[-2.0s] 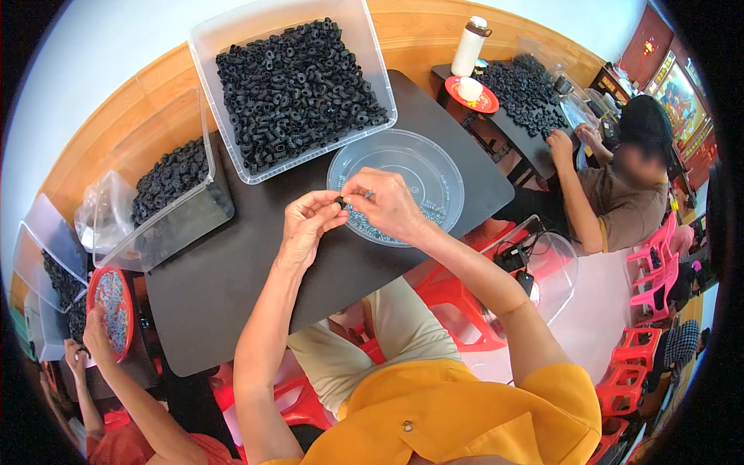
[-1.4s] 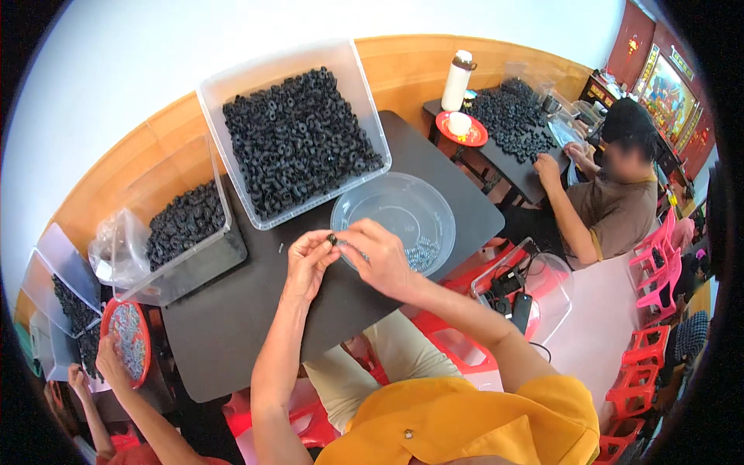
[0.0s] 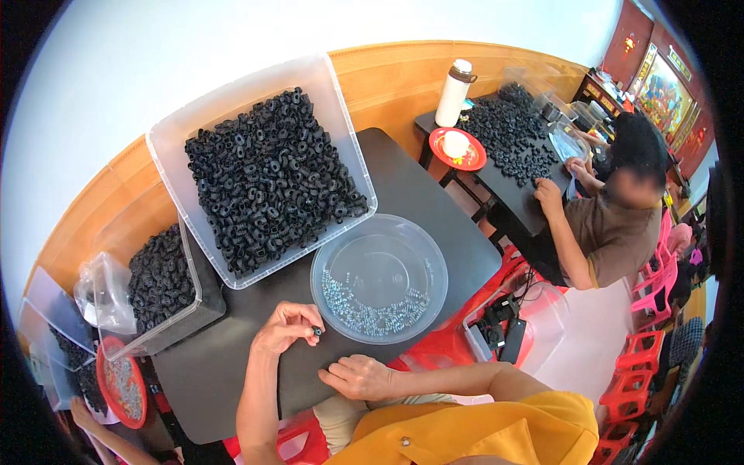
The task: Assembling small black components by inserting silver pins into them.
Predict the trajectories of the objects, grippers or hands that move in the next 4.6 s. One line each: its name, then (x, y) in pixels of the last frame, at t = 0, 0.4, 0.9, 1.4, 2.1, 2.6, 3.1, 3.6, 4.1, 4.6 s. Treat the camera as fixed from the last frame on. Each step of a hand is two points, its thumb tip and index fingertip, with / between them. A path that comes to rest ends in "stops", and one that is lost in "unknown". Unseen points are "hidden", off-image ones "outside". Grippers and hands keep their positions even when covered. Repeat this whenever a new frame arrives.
small black plastic component: (316, 331) (323, 328) (326, 321) (314, 322) (289, 336) (286, 355) (292, 289) (309, 294) (318, 299) (318, 298)
left hand: (311, 332)/(317, 327) (313, 328)/(321, 322) (318, 320)/(325, 312) (305, 323)/(312, 315) (281, 338)/(289, 328) (275, 358)/(284, 348) (286, 295)/(288, 283) (303, 297)/(305, 286) (312, 302)/(314, 293) (313, 302)/(315, 292)
right hand: (339, 385)/(327, 373) (339, 378)/(330, 368) (336, 369)/(332, 365) (337, 361)/(333, 359) (269, 291)/(255, 271) (271, 308)/(257, 285) (337, 278)/(336, 273) (292, 221)/(288, 204) (263, 193)/(254, 180) (320, 171)/(313, 165)

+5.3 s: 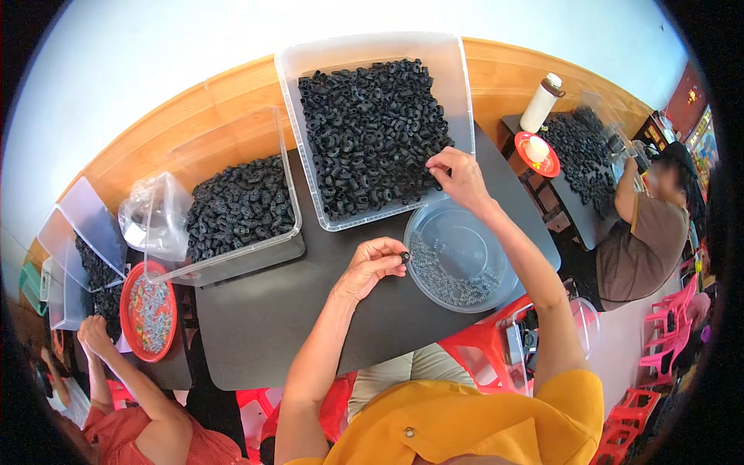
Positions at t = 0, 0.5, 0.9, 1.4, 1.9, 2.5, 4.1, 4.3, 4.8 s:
right hand: (435, 168)/(432, 165) (413, 186)/(408, 180) (410, 185)/(403, 178) (415, 186)/(410, 179) (420, 248)/(415, 244) (423, 250)/(418, 246) (411, 265)/(410, 247) (408, 267)/(404, 253) (420, 254)/(414, 245)

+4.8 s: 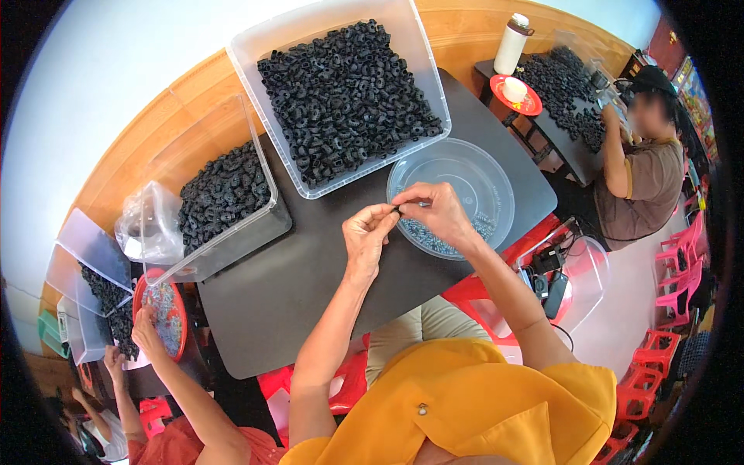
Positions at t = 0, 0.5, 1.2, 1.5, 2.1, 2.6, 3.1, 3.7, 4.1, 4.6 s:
right hand: (405, 208)/(398, 200) (410, 204)/(406, 199) (417, 215)/(414, 208) (415, 214)/(414, 211) (400, 223)/(401, 209) (397, 221)/(396, 206) (398, 228)/(393, 213) (399, 231)/(394, 215) (404, 222)/(394, 211) (414, 212)/(410, 207)

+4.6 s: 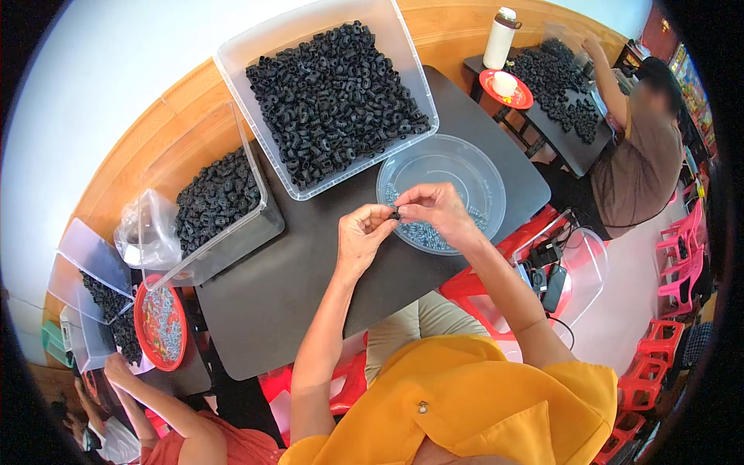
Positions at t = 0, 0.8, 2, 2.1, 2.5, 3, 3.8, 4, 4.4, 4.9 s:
small black plastic component: (395, 214) (399, 221) (401, 226) (400, 227) (381, 218) (378, 219) (317, 197) hidden hidden hidden
left hand: (395, 221)/(393, 210) (398, 227)/(396, 218) (398, 231)/(397, 225) (398, 231)/(398, 226) (387, 220)/(384, 221) (383, 218)/(380, 221) (317, 202)/(311, 196) (202, 202)/(189, 196) (287, 165)/(281, 151) (401, 131)/(397, 121)
right hand: (403, 209)/(399, 205) (406, 216)/(402, 211) (414, 220)/(410, 218) (414, 220)/(410, 219) (397, 228)/(392, 218) (388, 227)/(386, 218) (387, 254)/(386, 235) (395, 288)/(388, 280) (386, 291)/(382, 285) (387, 296)/(379, 285)

